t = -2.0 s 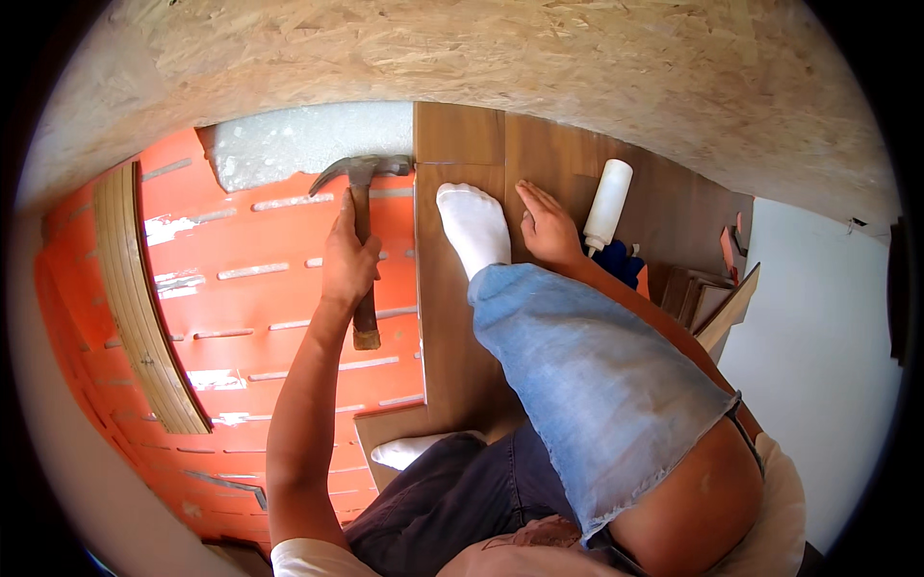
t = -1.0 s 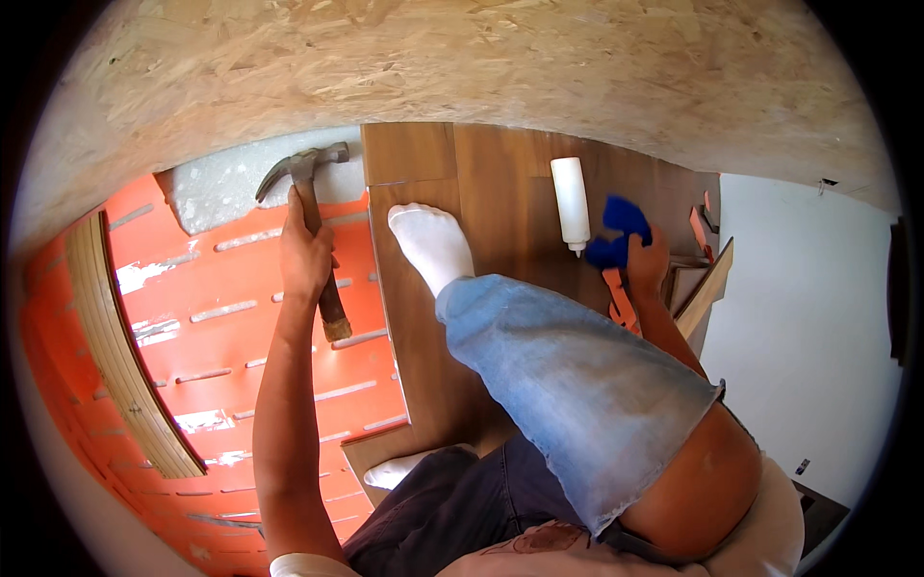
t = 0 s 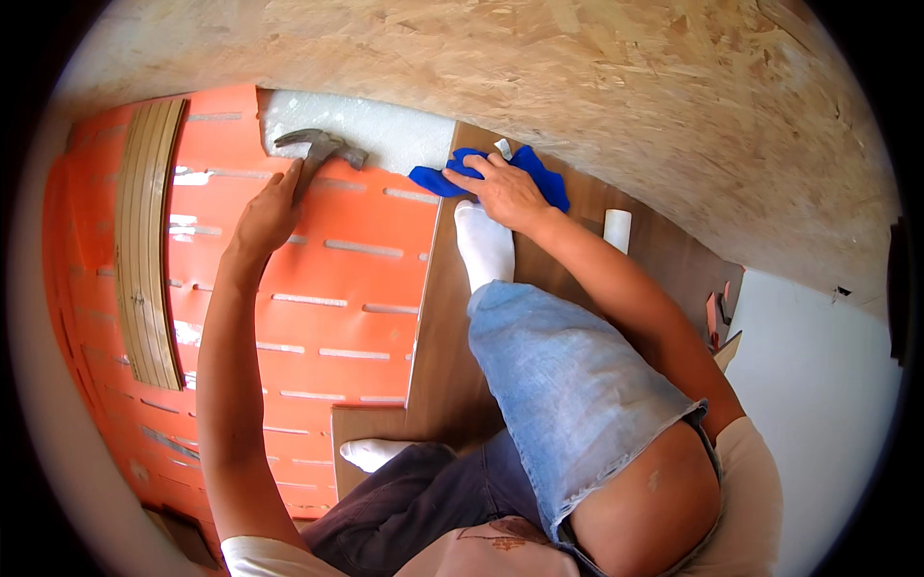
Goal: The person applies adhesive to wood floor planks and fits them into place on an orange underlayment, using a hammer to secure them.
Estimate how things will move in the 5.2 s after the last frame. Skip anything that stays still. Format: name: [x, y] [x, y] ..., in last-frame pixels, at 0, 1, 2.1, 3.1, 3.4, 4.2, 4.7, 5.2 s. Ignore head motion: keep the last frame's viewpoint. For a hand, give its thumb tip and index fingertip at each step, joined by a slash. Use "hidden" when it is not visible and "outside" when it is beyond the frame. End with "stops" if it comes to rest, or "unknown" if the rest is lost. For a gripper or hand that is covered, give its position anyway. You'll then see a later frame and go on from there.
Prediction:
claw hammer with wooden handle: [299, 185] [250, 179] [228, 205] stops
blue cloth: [494, 176] [572, 226] stops
white glue bottle: [616, 232] [632, 250] [544, 137] [387, 127] [423, 130] [566, 265] [541, 264] [556, 280]
wood floor plank: [144, 242] [144, 242] [144, 242] [144, 242] [144, 242] [120, 289] [129, 342] [180, 461]
left hand: [287, 202]/[292, 158] [251, 193]/[249, 153] [271, 383]/[265, 367] [308, 414]/[300, 396] [253, 405]/[241, 395] [150, 373]/[150, 369] [196, 414]/[178, 381] [290, 522]/[249, 498]
right hand: [480, 192]/[452, 172] [631, 231]/[641, 221] [553, 164]/[548, 110] [419, 133]/[413, 100] [462, 135]/[441, 95] [572, 284]/[576, 239] [544, 268]/[555, 222] [335, 252]/[322, 239]

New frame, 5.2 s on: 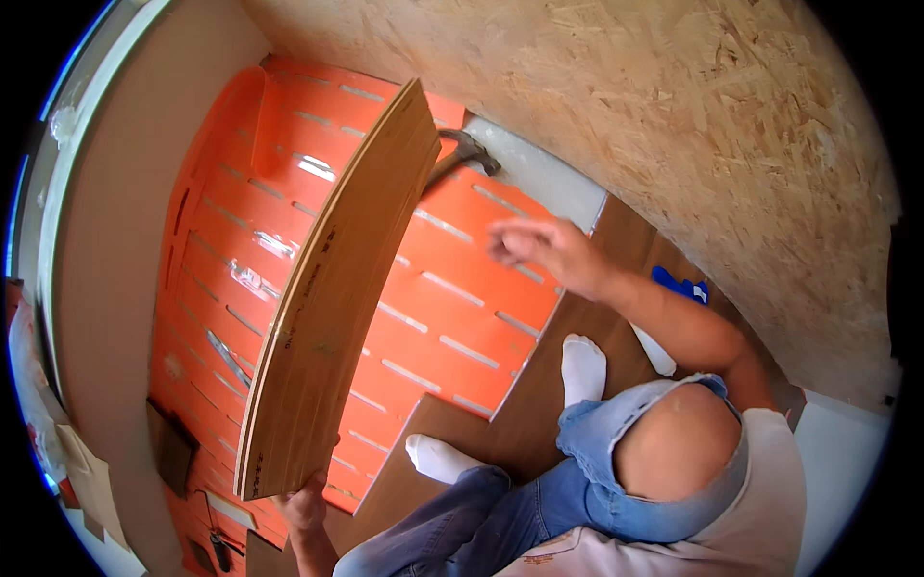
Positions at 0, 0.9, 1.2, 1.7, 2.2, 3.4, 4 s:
wood floor plank: [332, 288] [420, 300] [397, 287] [406, 283] [350, 274] [330, 293] [330, 293]
left hand: [319, 475]/[290, 433] [332, 425]/[314, 378] [308, 410]/[300, 367] [325, 408]/[324, 357] [297, 379]/[281, 365] [289, 536]/[281, 540] [288, 533]/[281, 537]
right hand: [510, 234]/[490, 232] [498, 201]/[487, 205] [457, 210]/[454, 214] [464, 199]/[461, 204] [415, 181]/[417, 185] [219, 483]/[227, 474] [212, 520]/[215, 519]

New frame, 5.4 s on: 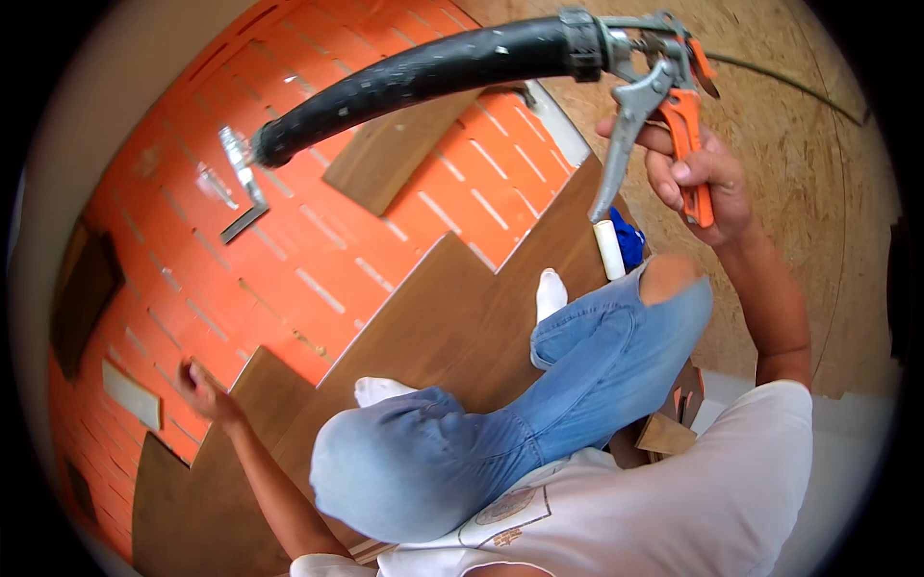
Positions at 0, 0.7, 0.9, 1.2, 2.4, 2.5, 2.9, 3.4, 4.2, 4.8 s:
black caulking gun with orange handle: [520, 50] [628, 252] [623, 268] [616, 261] [619, 233] [625, 240] [631, 256] [638, 247] [651, 183] [645, 170]
left hand: [192, 366]/[185, 358] [574, 228]/[580, 228] [579, 240]/[582, 241] [573, 234]/[575, 237] [572, 208]/[578, 211] [577, 215]/[583, 218] [583, 229]/[591, 233] [585, 222]/[595, 228] [602, 155]/[608, 166] [596, 141]/[604, 149]
right hand: [687, 171]/[623, 109] [709, 336]/[698, 312] [702, 331]/[682, 323] [693, 326]/[676, 328] [700, 291]/[684, 307] [705, 296]/[690, 312] [714, 308]/[698, 326] [754, 305]/[701, 310] [700, 254]/[686, 255] [683, 227]/[671, 237]

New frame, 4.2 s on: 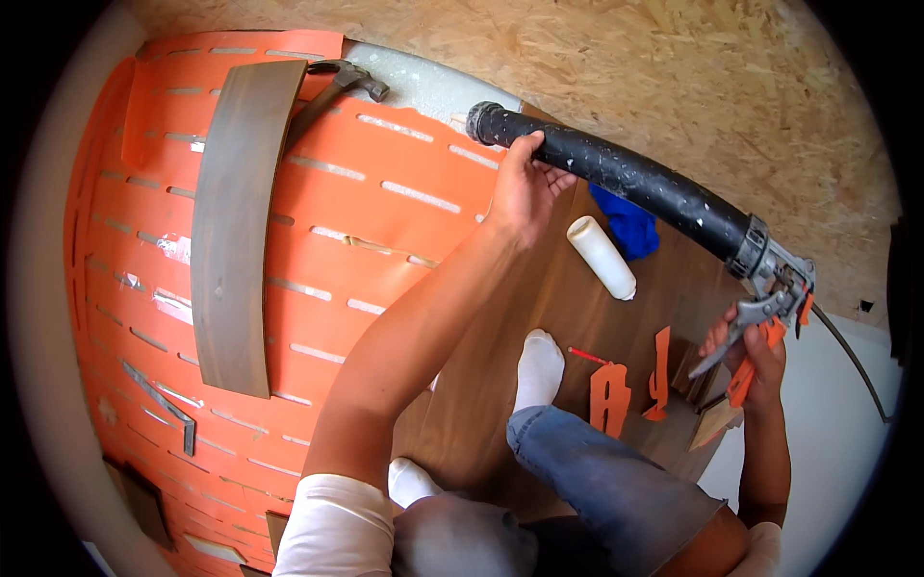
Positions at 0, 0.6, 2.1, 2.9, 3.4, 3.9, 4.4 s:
wood floor plank: [235, 219] [235, 219] [235, 219] [235, 219] [235, 219] [248, 234] [248, 236]
black caulking gun with orange handle: [650, 185] [631, 140] [657, 211] [355, 285] [120, 352] [133, 365] [129, 372]
left hand: [538, 135]/[558, 143] [526, 94]/[547, 100] [556, 156]/[581, 164] [322, 285]/[339, 238] [110, 378]/[117, 364] [130, 396]/[145, 379] [197, 360]/[205, 360]
right hand: [756, 325]/[731, 310] [724, 248]/[703, 262] [804, 337]/[726, 326] [655, 355]/[587, 295] [363, 302]/[363, 307] [276, 193]/[290, 201] [255, 193]/[269, 203]

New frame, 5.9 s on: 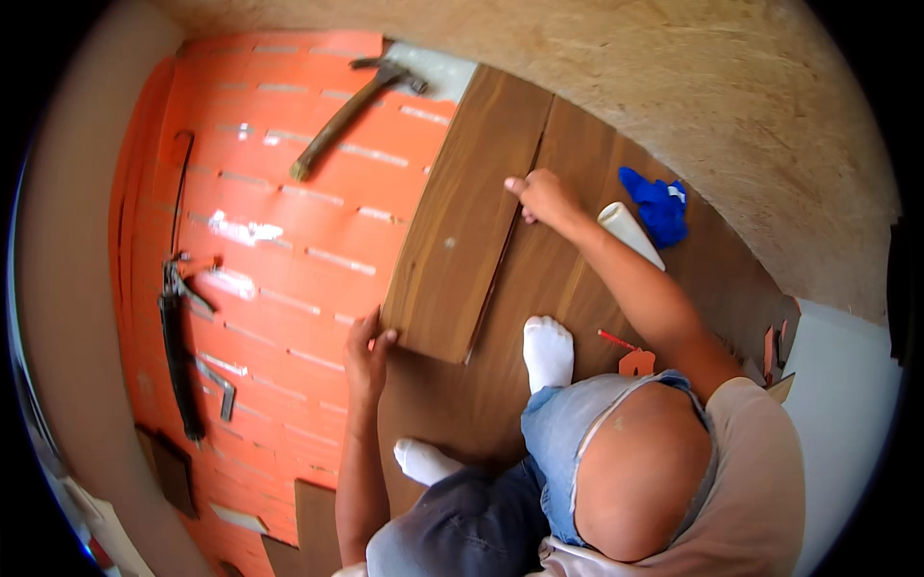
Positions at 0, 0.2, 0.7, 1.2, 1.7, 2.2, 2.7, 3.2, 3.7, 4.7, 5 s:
blue cloth: [657, 206] [657, 206] [657, 206] [657, 206] [657, 206] [657, 206] [654, 200] [513, 128] [469, 171] [466, 216] [461, 245]
left hand: [390, 334]/[380, 308] [390, 326]/[384, 305] [413, 318]/[387, 310] [397, 323]/[381, 314] [381, 339]/[367, 325] [378, 394]/[377, 377] [454, 359]/[462, 328] [439, 367]/[442, 342] [439, 373]/[439, 350] [439, 364]/[440, 344] [441, 365]/[440, 345]
right hand: [508, 180]/[528, 204] [509, 182]/[532, 205] [463, 141]/[455, 110] [462, 150]/[455, 124] [458, 152]/[450, 130] [592, 121]/[527, 134] [661, 215]/[662, 191] [540, 135]/[527, 106] [490, 197]/[471, 173] [511, 226]/[469, 206] [476, 275]/[457, 257]

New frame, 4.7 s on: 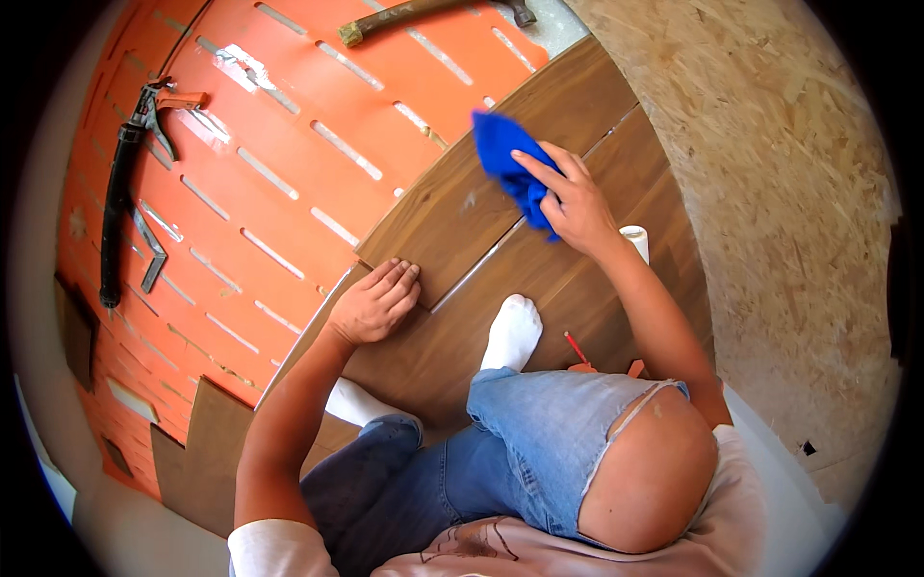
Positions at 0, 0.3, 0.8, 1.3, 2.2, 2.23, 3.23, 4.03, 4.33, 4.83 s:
blue cloth: [517, 167] [489, 194] [498, 188] [507, 264] [527, 199] [529, 200] [494, 181] [578, 271] stops
left hand: [404, 303]/[414, 282] [406, 305]/[414, 283] [405, 308]/[415, 285] [398, 306]/[408, 287] [405, 304]/[412, 283] [406, 305]/[413, 284] [408, 312]/[414, 289] [421, 285]/[428, 256] [438, 197]/[417, 178] [422, 195]/[411, 185]
right hand: [546, 198]/[518, 159] [485, 228]/[473, 201] [490, 232]/[475, 203] [521, 249]/[509, 206] [513, 187]/[511, 175] [510, 192]/[509, 179] [472, 185]/[466, 164] [574, 80]/[575, 72] [549, 52]/[556, 50] [545, 45]/[558, 47]

